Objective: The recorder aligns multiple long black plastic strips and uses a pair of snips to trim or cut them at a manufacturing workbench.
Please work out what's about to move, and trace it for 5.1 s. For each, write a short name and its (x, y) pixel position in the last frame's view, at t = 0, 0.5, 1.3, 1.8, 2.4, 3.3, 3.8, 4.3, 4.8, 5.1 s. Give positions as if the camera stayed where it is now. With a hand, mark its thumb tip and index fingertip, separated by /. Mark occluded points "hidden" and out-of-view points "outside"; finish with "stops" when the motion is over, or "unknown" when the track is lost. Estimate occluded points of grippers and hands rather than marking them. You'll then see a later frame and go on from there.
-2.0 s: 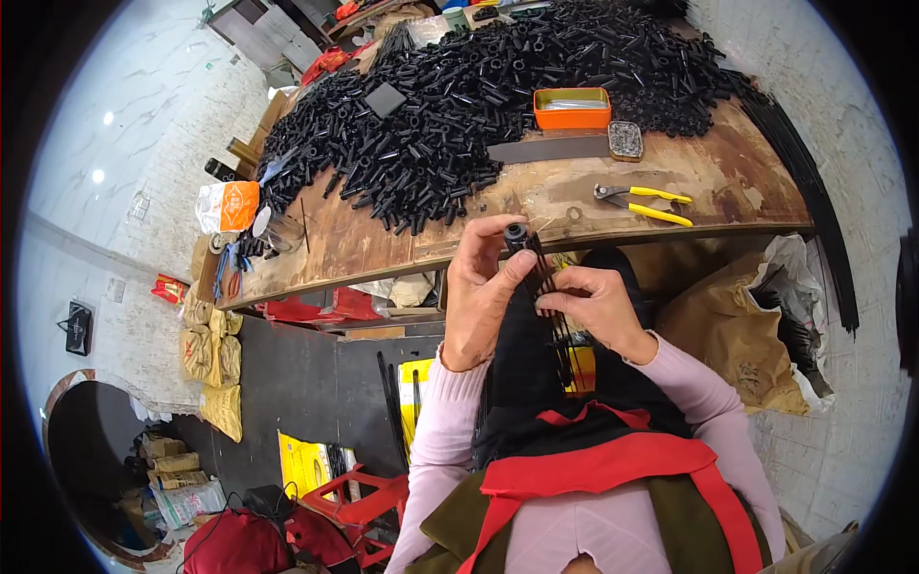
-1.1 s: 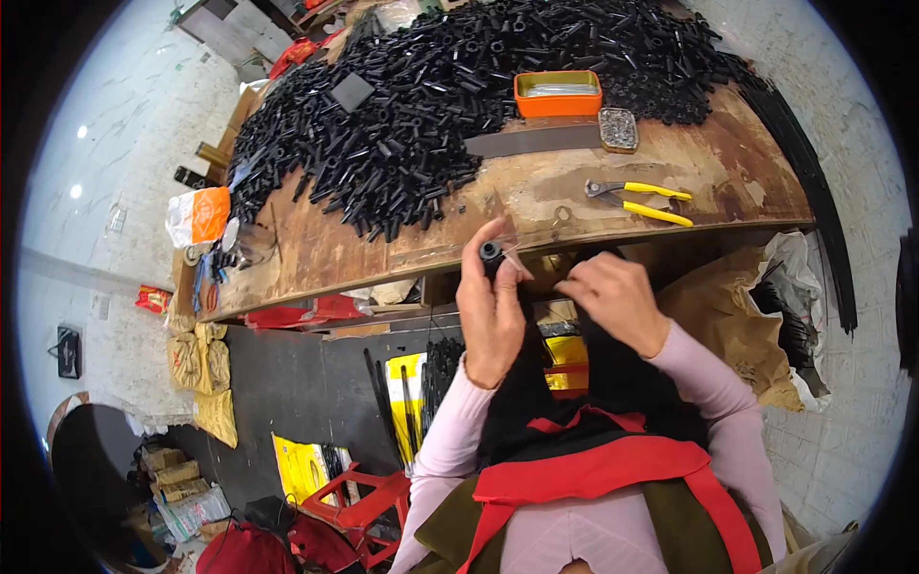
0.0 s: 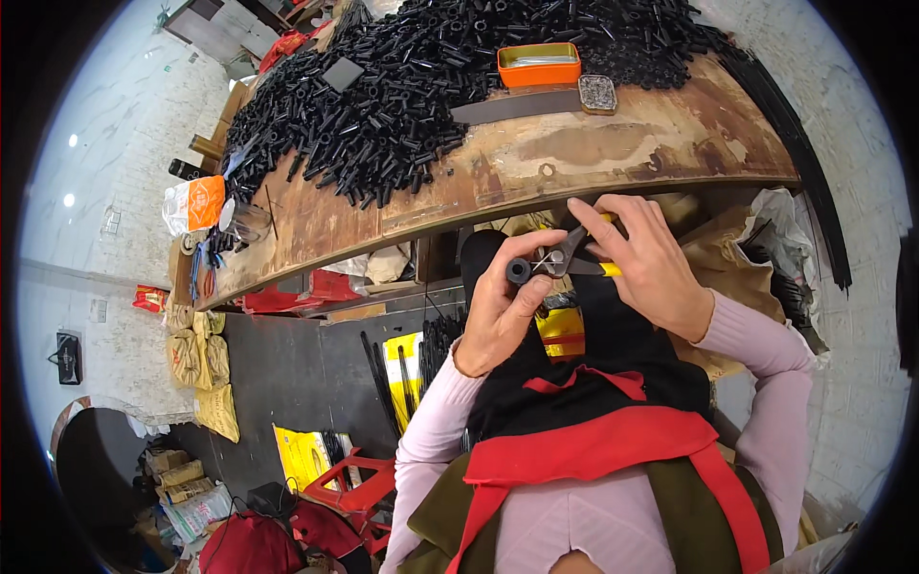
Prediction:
black rib assembly with plastic hub: (520, 274) (544, 322) (546, 271) (535, 278) (543, 272) (529, 319) (529, 239) (546, 251) (529, 272) (517, 274)
yellow-handled snips: (589, 253) (632, 348) (627, 295) (617, 307) (602, 282) (604, 331) (597, 97) (603, 72) (618, 89) (626, 126)
left hand: (550, 277)/(552, 235) (575, 347)/(583, 293) (577, 288)/(579, 241) (571, 294)/(581, 248) (561, 280)/(566, 250) (541, 329)/(541, 318) (545, 239)/(550, 210) (561, 252)/(566, 221) (537, 275)/(553, 244) (512, 274)/(532, 238)
right hand: (606, 250)/(578, 207) (625, 391)/(624, 346) (649, 322)/(633, 287) (649, 342)/(611, 312) (603, 304)/(607, 285) (601, 351)/(621, 364) (613, 105)/(607, 96) (604, 92)/(607, 90) (597, 96)/(593, 99) (603, 139)/(599, 145)

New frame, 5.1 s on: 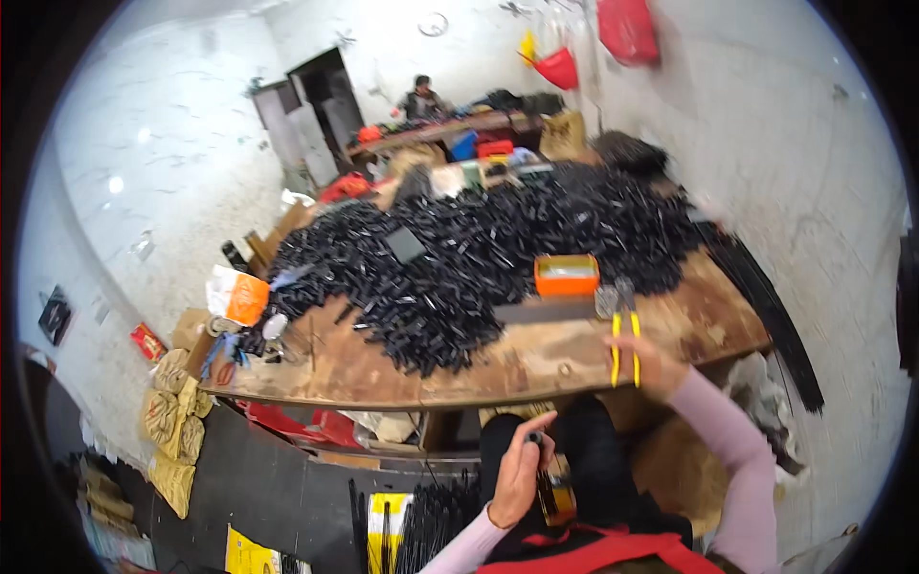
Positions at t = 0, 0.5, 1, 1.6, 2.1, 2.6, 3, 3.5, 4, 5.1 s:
black rib assembly with plastic hub: (537, 445) (538, 429) (541, 445) (544, 440) (547, 433) (554, 437) (548, 442) (554, 433) hidden hidden
yellow-handled snips: (626, 330) (602, 387) (588, 417) (589, 424) (599, 452) (607, 451) (602, 467) (603, 442) (676, 328) (675, 345)
left hand: (536, 443)/(549, 419) (528, 423)/(545, 394) (530, 439)/(557, 414) (536, 438)/(556, 410) (532, 427)/(562, 425) (546, 435)/(567, 443) (537, 437)/(563, 446) (543, 423)/(575, 435) (372, 412)/(391, 427) (578, 469)/(573, 466)
right hand: (607, 341)/(604, 346) (570, 412)/(571, 408) (562, 437)/(558, 440) (557, 439)/(557, 428) (602, 462)/(600, 456) (606, 460)/(605, 470) (600, 482)/(593, 501) (607, 460)/(591, 444) (687, 328)/(687, 311) (705, 323)/(698, 311)

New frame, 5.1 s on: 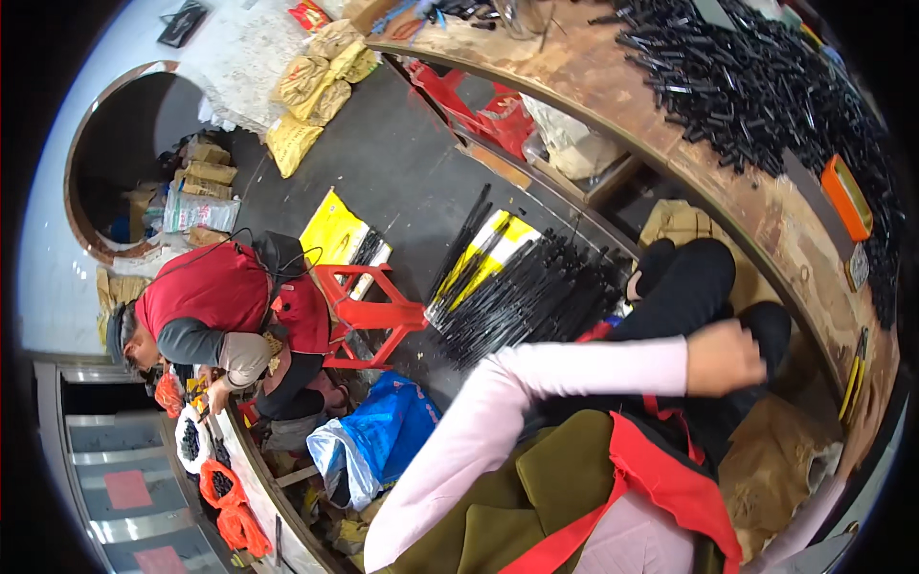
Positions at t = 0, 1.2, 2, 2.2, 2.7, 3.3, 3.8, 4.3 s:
bundle of long black ribs: hidden hidden hidden hidden hidden hidden (863, 187) (850, 224)
left hand: (742, 380)/(742, 372) (727, 428)/(735, 427) (744, 401)/(758, 403) (798, 384)/(809, 389) (884, 306)/(879, 325) (838, 253)/(838, 274) (792, 262)/(798, 272) (798, 261)/(797, 265)
right hand: (868, 400)/(874, 383) (873, 446)/(872, 445) unknown

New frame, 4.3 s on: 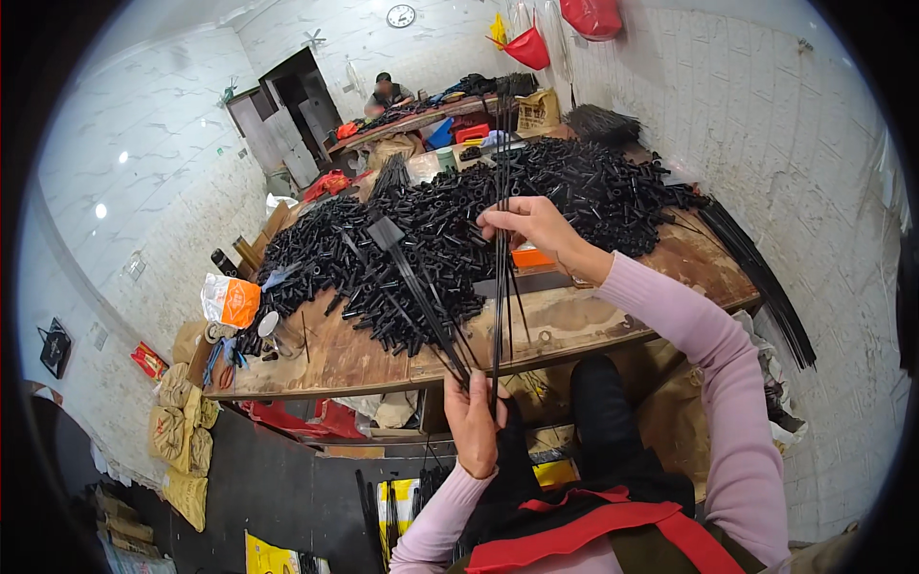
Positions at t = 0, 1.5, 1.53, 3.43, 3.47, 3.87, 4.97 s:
bundle of long black ribs: (481, 309) (497, 327) (496, 328) (483, 347) (482, 344) (489, 333) (500, 332)
left hand: (473, 371)/(481, 369) (500, 358)/(528, 349) (500, 359)/(525, 350) (499, 376)/(514, 368) (499, 375)/(514, 368) (497, 368)/(516, 358) (502, 363)/(529, 356)
right hand: (487, 214)/(482, 225) (479, 244)/(456, 263) (486, 231)/(469, 241) (497, 355)/(518, 374) (497, 355)/(518, 375) (538, 193)/(529, 169) (504, 311)/(492, 318)

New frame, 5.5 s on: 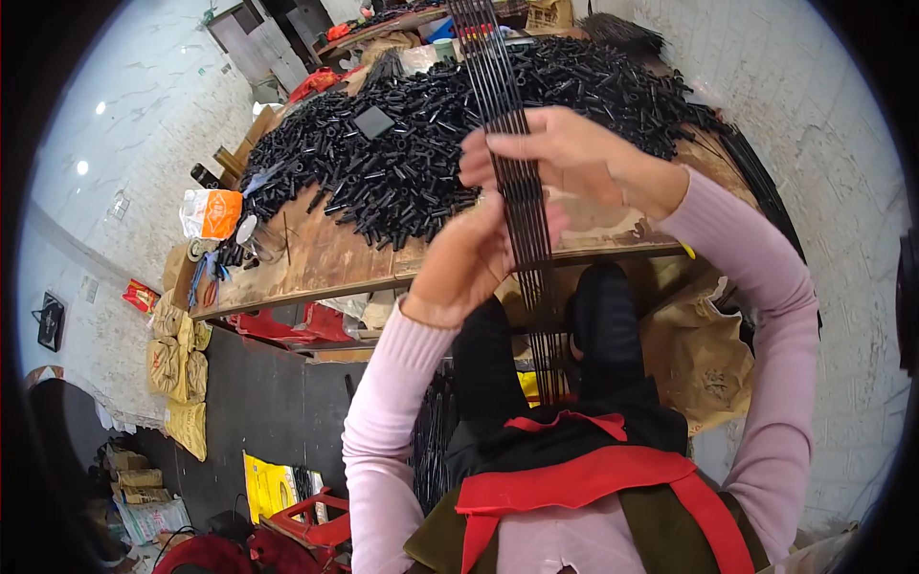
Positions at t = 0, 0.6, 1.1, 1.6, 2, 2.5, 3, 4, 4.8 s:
bundle of long black ribs: (520, 194) (518, 225) (528, 217) (533, 189) (529, 184) (526, 210) (522, 215) (522, 218) (528, 227)
thin metal wire: hidden hidden hidden hidden hidden (570, 78) (537, 181) (531, 192) (527, 209)
left hand: (501, 201)/(542, 202) (483, 170)/(499, 169) (525, 236)/(531, 219) (533, 246)/(542, 223) (532, 240)/(537, 208) (525, 206)/(526, 184) (518, 194)/(523, 179) (521, 203)/(527, 187) (518, 273)/(521, 229)
right hand: (490, 144)/(469, 152) (517, 273)/(507, 274) (526, 276)/(510, 265) (550, 145)/(552, 141) (553, 141)/(551, 139) (555, 61)/(549, 64) (574, 195)/(536, 173) (558, 203)/(541, 187) (580, 164)/(564, 149)

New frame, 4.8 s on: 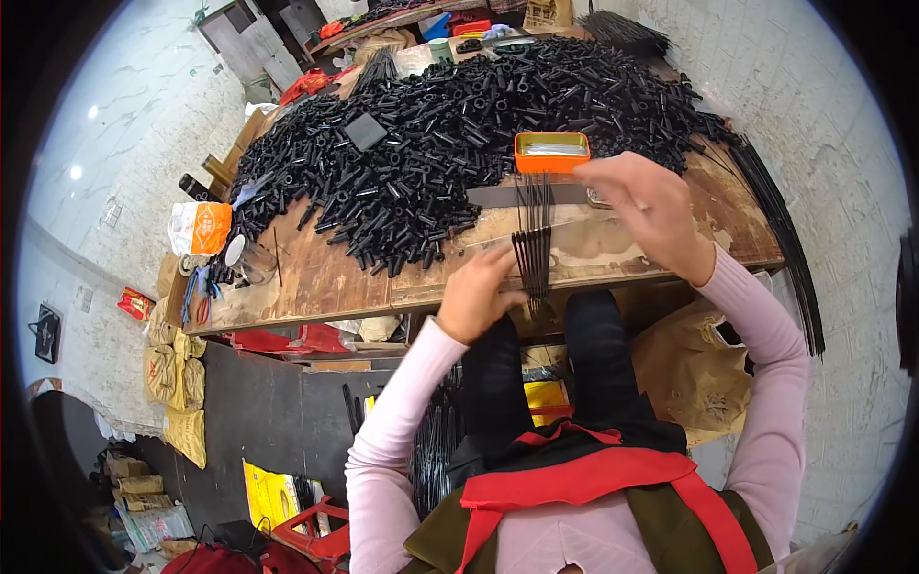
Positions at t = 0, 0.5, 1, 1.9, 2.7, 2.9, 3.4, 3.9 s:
thin metal wire: (534, 231) (545, 293) (535, 340) (510, 274) hidden hidden hidden hidden
left hand: (523, 300)/(527, 254) (546, 310)/(559, 256) (529, 286)/(561, 252) (549, 305)/(565, 252) (549, 302)/(556, 250) (548, 302)/(555, 252) (554, 308)/(570, 258) (545, 293)/(571, 251)
right hand: (598, 194)/(581, 178) (568, 177)/(565, 175) (555, 149)/(553, 148) (561, 212)/(547, 201) (661, 263)/(665, 268) (666, 287)/(671, 290) (558, 178)/(552, 171) (560, 176)/(556, 171)

